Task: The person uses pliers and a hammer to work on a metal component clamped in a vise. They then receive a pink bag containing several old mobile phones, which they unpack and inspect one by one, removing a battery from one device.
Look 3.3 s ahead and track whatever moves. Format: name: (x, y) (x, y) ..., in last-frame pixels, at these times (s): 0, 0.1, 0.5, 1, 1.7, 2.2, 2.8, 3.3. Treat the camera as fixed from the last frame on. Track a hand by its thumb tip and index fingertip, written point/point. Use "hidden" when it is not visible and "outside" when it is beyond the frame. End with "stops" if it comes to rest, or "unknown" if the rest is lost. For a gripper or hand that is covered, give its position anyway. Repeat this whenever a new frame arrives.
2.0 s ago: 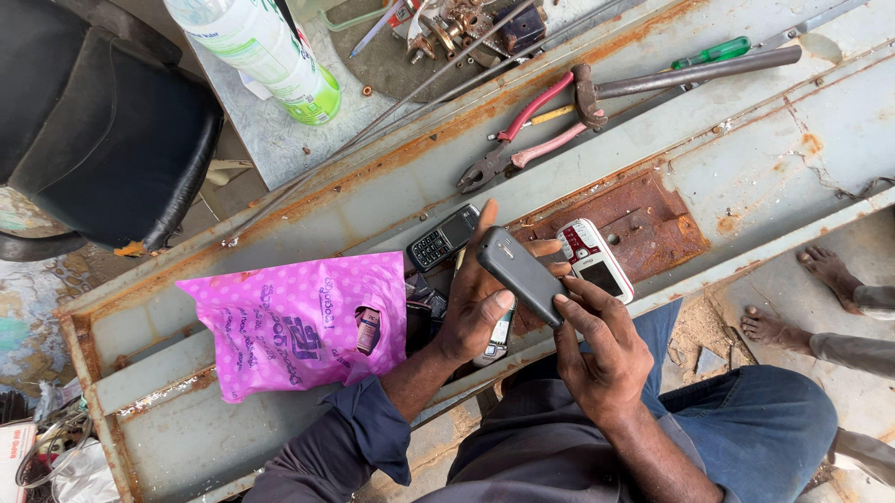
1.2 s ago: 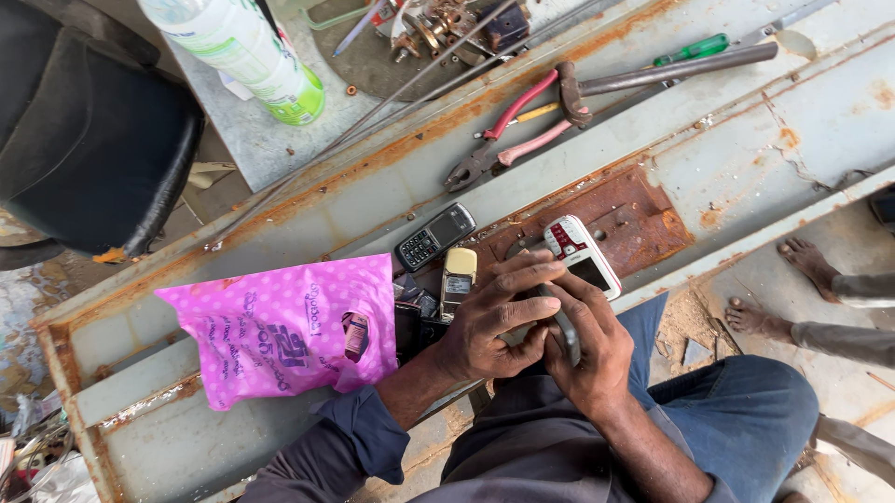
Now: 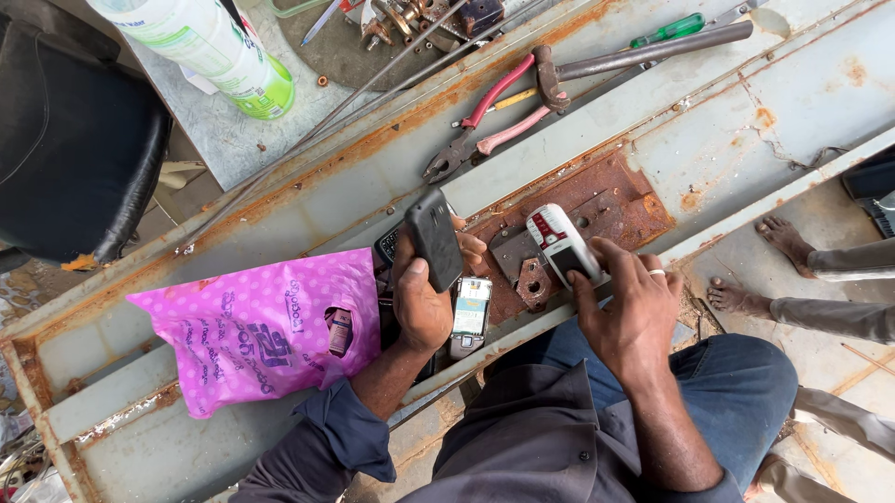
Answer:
dark grey mobile phone: (435, 239) (437, 241) (468, 265) (469, 256) (445, 237) (446, 246) (456, 253) (486, 257)
white and red mobile phone: (565, 247) (568, 241) (571, 284) (510, 261) (480, 249) (476, 254) (492, 255) (502, 267)
white phone back cover: hidden hidden hidden (518, 261) (480, 246) (479, 253) (495, 253) (505, 263)
left hand: (417, 261)/(439, 211) (422, 263)/(444, 213) (507, 298)/(496, 236) (503, 292)/(495, 236) (449, 259)/(492, 234) (463, 267)/(453, 191) (464, 256)/(471, 198) (472, 269)/(501, 223)
right hand: (576, 272)/(602, 241) (585, 265)/(610, 239) (613, 250)/(620, 244) (543, 268)/(531, 238) (492, 308)/(514, 263) (518, 297)/(513, 280) (503, 305)/(517, 274) (507, 298)/(527, 265)

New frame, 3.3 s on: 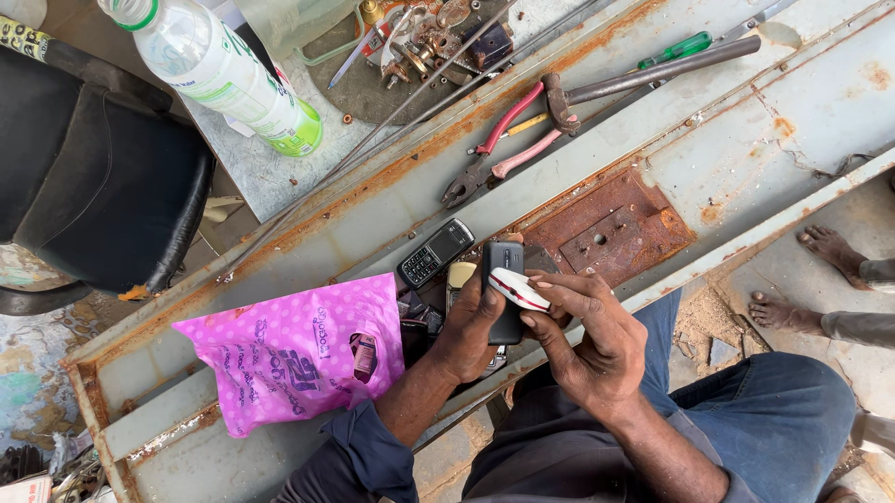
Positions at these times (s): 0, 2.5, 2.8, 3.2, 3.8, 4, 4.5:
dark grey mobile phone: (502, 279) hidden (433, 253) (433, 254) (433, 258) (435, 259) (455, 266)
white and red mobile phone: (517, 289) (509, 263) (513, 270) (514, 273) (512, 274) (511, 272) (498, 274)
white phone back cover: (520, 285) hidden hidden hidden hidden hidden (501, 272)
left hand: (488, 293)/(517, 246) (482, 223)/(474, 194) (477, 263)/(463, 229) (481, 269)/(462, 231) (477, 269)/(463, 232) (480, 269)/(467, 233) (476, 278)/(492, 237)
right hand: (523, 320)/(540, 287) (534, 288)/(541, 264) (538, 295)/(538, 278) (555, 293)/(535, 269) (551, 296)/(535, 271) (545, 300)/(536, 273) (494, 332)/(509, 290)

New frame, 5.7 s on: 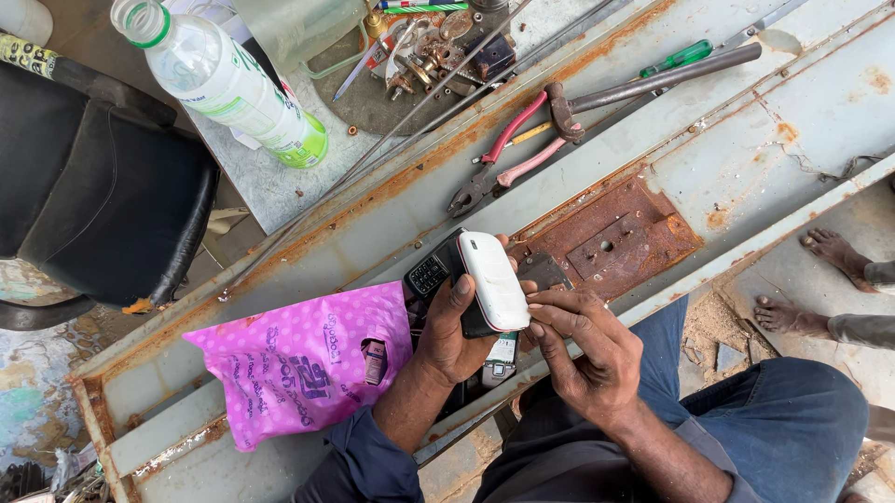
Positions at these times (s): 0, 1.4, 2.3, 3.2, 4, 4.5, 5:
dark grey mobile phone: (459, 279) (458, 280) (486, 283) (475, 279) (477, 277) (467, 275) (469, 279)
white and red mobile phone: (492, 281) (494, 284) (523, 285) (513, 284) (518, 288) (507, 285) (506, 286)
white phone back cover: (495, 279) (496, 281) (526, 283) (515, 282) (520, 287) (509, 284) (510, 285)
left hand: (462, 279)/(498, 241) (470, 275)/(487, 240) (512, 325)/(524, 270) (508, 329)/(509, 236) (506, 322)/(511, 246) (506, 325)/(498, 238) (517, 328)/(493, 238)
right hand: (530, 327)/(534, 307) (518, 332)/(535, 314) (561, 351)/(528, 309) (537, 337)/(543, 320) (541, 335)/(565, 334) (546, 331)/(570, 322) (545, 330)/(559, 317)

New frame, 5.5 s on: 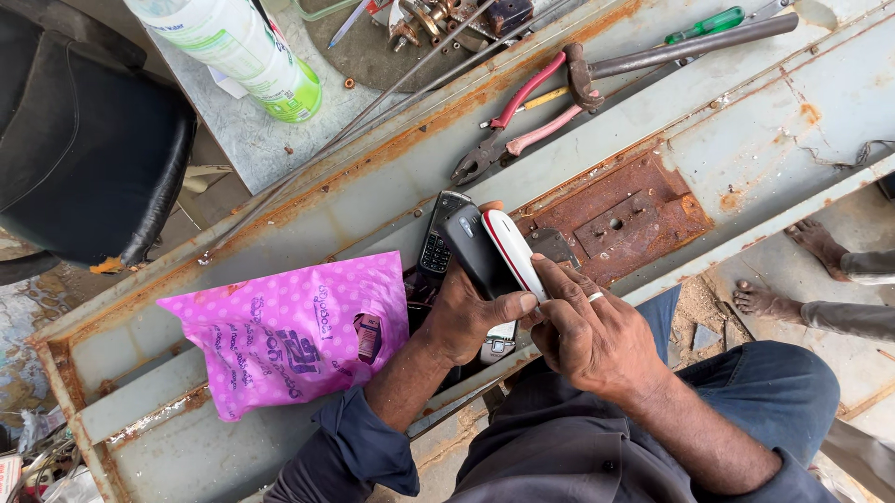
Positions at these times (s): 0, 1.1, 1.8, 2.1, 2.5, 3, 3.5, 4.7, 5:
dark grey mobile phone: (475, 251) (472, 247) (472, 247) (471, 251) (468, 250) (463, 244) (460, 266) (473, 254) (469, 255)
white and red mobile phone: (513, 257) (516, 249) (519, 246) (519, 249) (513, 257) (504, 253) (494, 259) (508, 262) (516, 262)
white phone back cover: (517, 254) (543, 229) (564, 230) (565, 235) (559, 247) (546, 249) (530, 258) stops
left hand: (527, 301)/(503, 214) (528, 299)/(503, 212) (519, 289)/(517, 229) (504, 278)/(521, 240) (496, 269)/(515, 236) (484, 255)/(501, 236) (478, 257)/(492, 247) (501, 273)/(529, 244) (517, 279)/(521, 226)
right hand: (538, 310)/(557, 298) (578, 287)/(579, 263) (602, 280)/(602, 263) (600, 287)/(605, 267) (593, 297)/(599, 266) (571, 302)/(577, 273) (549, 310)/(554, 281) (520, 307)/(539, 265) (528, 302)/(540, 264)

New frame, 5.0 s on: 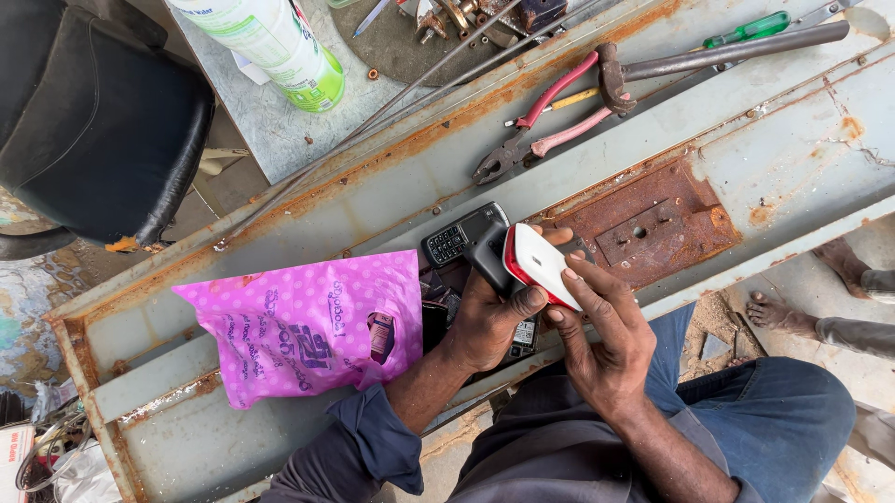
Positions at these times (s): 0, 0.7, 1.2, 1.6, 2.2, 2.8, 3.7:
dark grey mobile phone: (491, 261) (495, 265) (495, 269) (486, 259) (523, 278) (533, 294) (579, 332)
white and red mobile phone: (538, 271) (554, 276) (542, 277) (531, 269) (570, 295) (583, 301) (617, 316)
white phone back cover: (547, 265) (558, 275) (545, 274) (536, 266) (575, 293) (588, 299) (619, 313)
left hand: (541, 289)/(545, 233) (551, 301)/(546, 233) (552, 310)/(541, 246) (538, 290)/(534, 234) (563, 307)/(552, 226) (576, 312)/(550, 223) (566, 276)/(621, 278)
right hand: (549, 312)/(563, 275) (561, 319)/(572, 296) (554, 310)/(571, 306) (540, 318)/(557, 293) (569, 352)/(592, 309) (583, 361)/(616, 312) (623, 367)/(656, 330)

